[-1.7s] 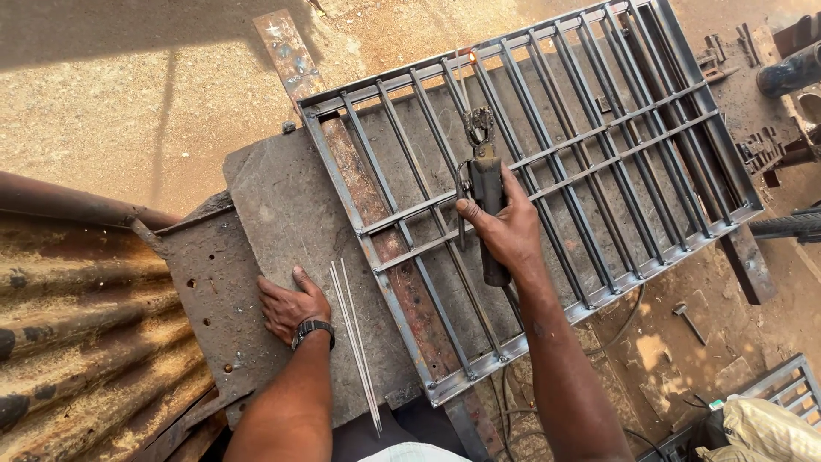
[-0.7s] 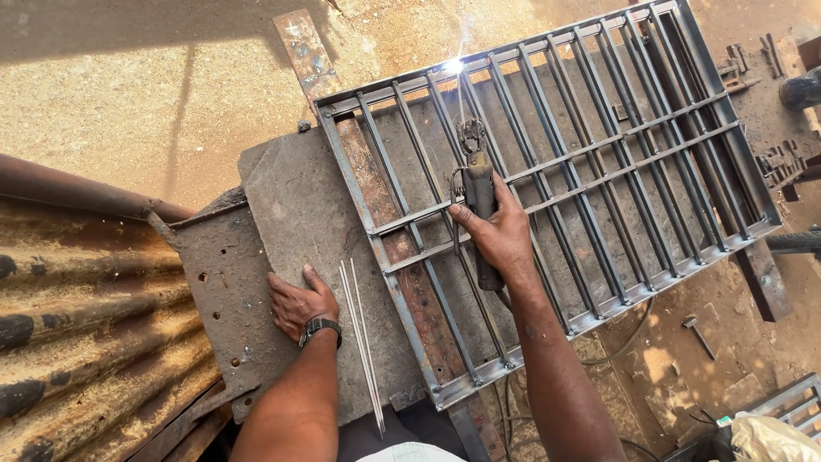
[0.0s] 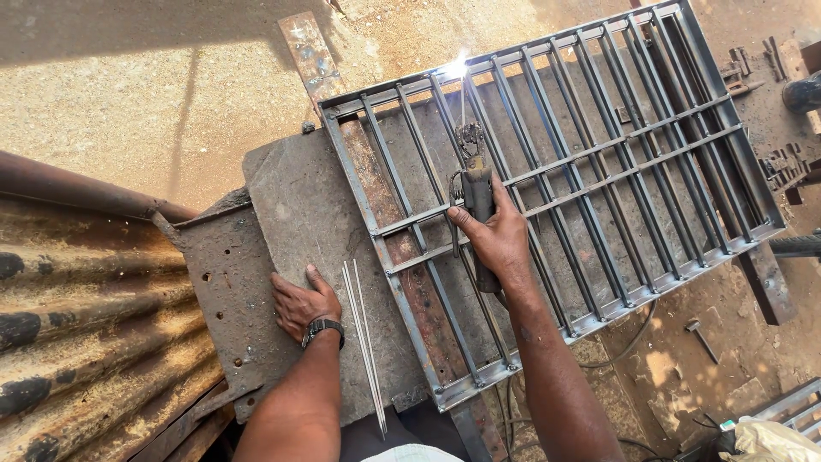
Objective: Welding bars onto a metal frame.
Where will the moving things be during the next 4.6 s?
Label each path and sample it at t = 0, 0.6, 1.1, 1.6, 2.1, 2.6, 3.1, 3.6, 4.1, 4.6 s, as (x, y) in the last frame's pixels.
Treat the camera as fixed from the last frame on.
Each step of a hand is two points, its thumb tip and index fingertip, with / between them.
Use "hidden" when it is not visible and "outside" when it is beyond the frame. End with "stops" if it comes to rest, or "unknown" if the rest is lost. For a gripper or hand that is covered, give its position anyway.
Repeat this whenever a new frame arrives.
black welding electrode holder: (478, 201) (478, 202) (471, 204) (472, 204) (437, 219) (436, 216) (429, 212) stops
right hand: (452, 211)/(492, 174) (450, 212)/(490, 173) (444, 215)/(487, 175) (445, 214)/(485, 173) (415, 234)/(449, 185) (412, 227)/(443, 183) (405, 225)/(436, 181) stops

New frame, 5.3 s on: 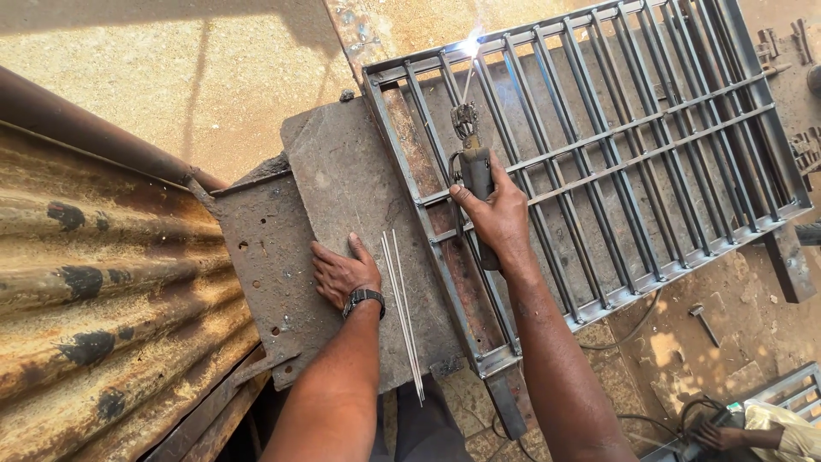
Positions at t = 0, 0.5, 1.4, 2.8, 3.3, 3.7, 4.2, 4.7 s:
black welding electrode holder: (477, 178) (436, 186) (437, 181) stops
right hand: (453, 189)/(489, 151) (416, 197)/(454, 155) (416, 193)/(452, 151) (416, 193)/(448, 151) (416, 194)/(452, 154) stops

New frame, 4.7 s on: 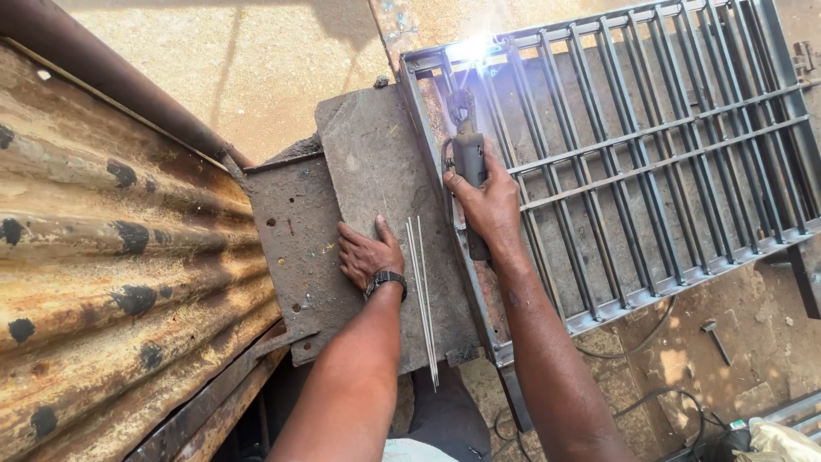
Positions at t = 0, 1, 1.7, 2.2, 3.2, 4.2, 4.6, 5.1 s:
black welding electrode holder: (470, 167) (443, 179) (442, 178) (444, 177) (448, 180) (455, 200) (508, 307) (691, 435)
left hand: (378, 219)/(337, 224) (380, 219)/(337, 225) (379, 219)/(337, 225) (379, 219)/(338, 224) (380, 219)/(339, 225) (380, 221)/(336, 227) (382, 223)/(332, 224) (414, 292)/(396, 287)
right hand: (448, 177)/(484, 140) (427, 194)/(457, 150) (426, 194)/(459, 151) (429, 194)/(461, 152) (429, 195)/(464, 153) (438, 224)/(471, 173) (519, 353)/(537, 292) (661, 443)/(713, 425)

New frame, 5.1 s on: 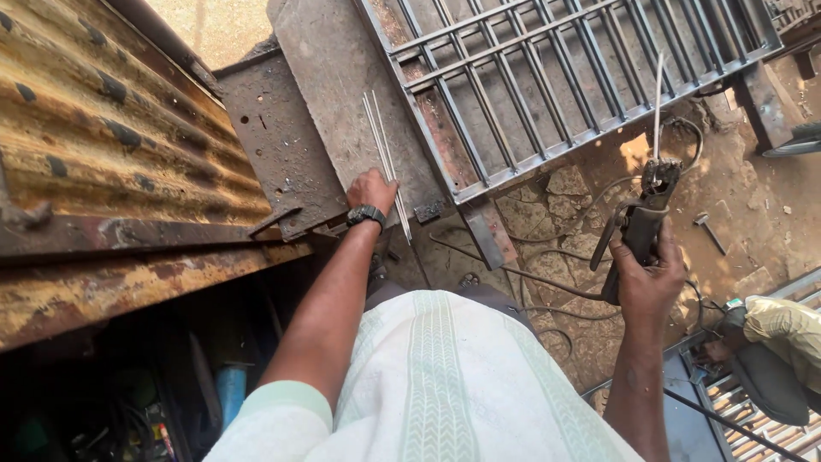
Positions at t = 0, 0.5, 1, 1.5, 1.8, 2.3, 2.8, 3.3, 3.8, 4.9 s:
black welding electrode holder: (640, 228) (761, 256) outside (706, 112) (670, 107) (675, 103) (662, 119) (656, 121) (658, 120) (638, 123)
thin grey welding rod: (390, 159) (382, 137) (421, 259) (454, 361) (576, 346) (805, 274) (684, 277) stops
left hand: (396, 182)/(380, 182) (360, 161)/(360, 162) (365, 220)/(350, 226) (432, 364)/(425, 363) (519, 349)/(515, 354) (681, 301)/(674, 307) (588, 295)/(593, 296) (590, 299)/(593, 301) (593, 300)/(597, 302) (591, 293)/(595, 295)
right hand: (614, 242)/(659, 215) (745, 264)/(773, 247) outside/(804, 179) (725, 126)/(696, 79) (685, 119)/(651, 85) (696, 117)/(653, 83) (683, 134)/(637, 103) (680, 134)/(630, 109) (680, 132)/(633, 108) (661, 135)/(613, 107)

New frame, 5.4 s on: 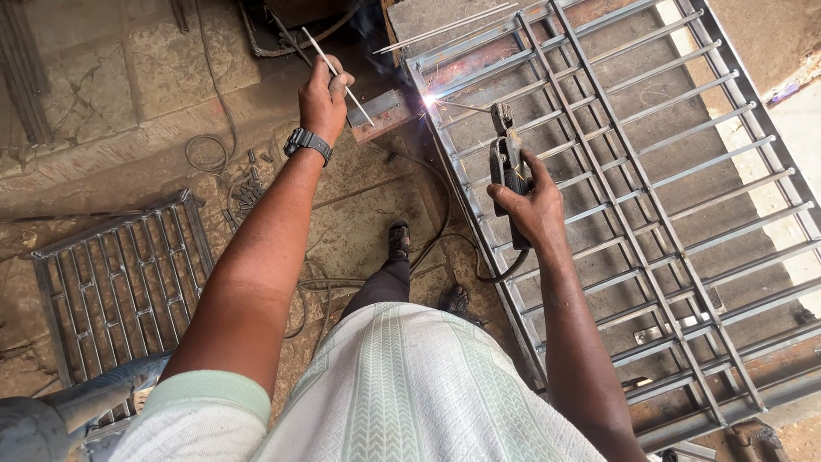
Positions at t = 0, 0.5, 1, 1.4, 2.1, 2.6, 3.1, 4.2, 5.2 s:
black welding electrode holder: (508, 173) (505, 176) (522, 188) (524, 205) (519, 203) (516, 202) (516, 202) (516, 199) (532, 235)
thin grey welding rod: (337, 76) (350, 69) (364, 66) (372, 64) (373, 65) (375, 66) (376, 67) (381, 70) (384, 69)
left hand: (342, 73)/(340, 70) (360, 71)/(356, 68) (367, 57)/(362, 51) (368, 40)/(366, 36) (371, 39)/(372, 36) (376, 42)/(376, 40) (376, 44)/(375, 40) (381, 42)/(380, 40) (379, 34)/(379, 41)
right hand: (491, 188)/(528, 154) (488, 191)/(523, 156) (503, 211)/(540, 167) (508, 226)/(541, 185) (503, 223)/(534, 184) (499, 222)/(532, 183) (498, 222)/(531, 182) (497, 220)/(533, 180) (513, 257)/(546, 217)

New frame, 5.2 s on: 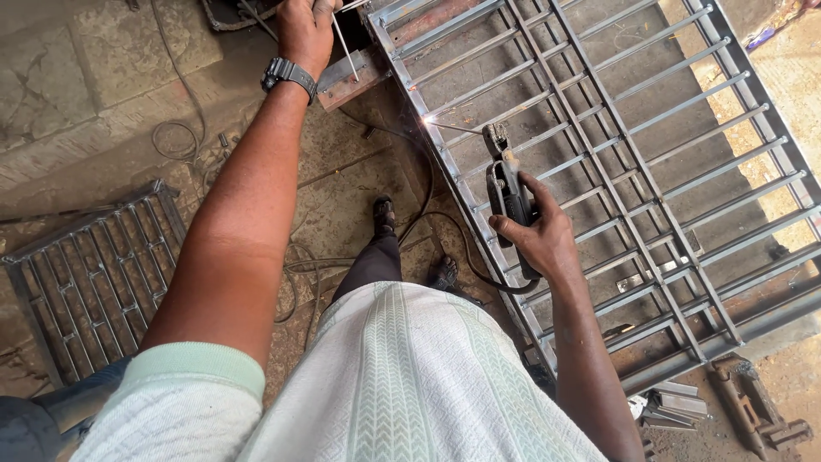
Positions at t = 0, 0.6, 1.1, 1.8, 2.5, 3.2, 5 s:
black welding electrode holder: (509, 196) (506, 197) (505, 195) (503, 194) (503, 193) (500, 189) (512, 232)
right hand: (491, 221)/(523, 177) (488, 221)/(520, 177) (487, 220)/(520, 177) (484, 221)/(517, 177) (484, 218)/(518, 175) (480, 215)/(513, 171) (490, 261)/(527, 217)

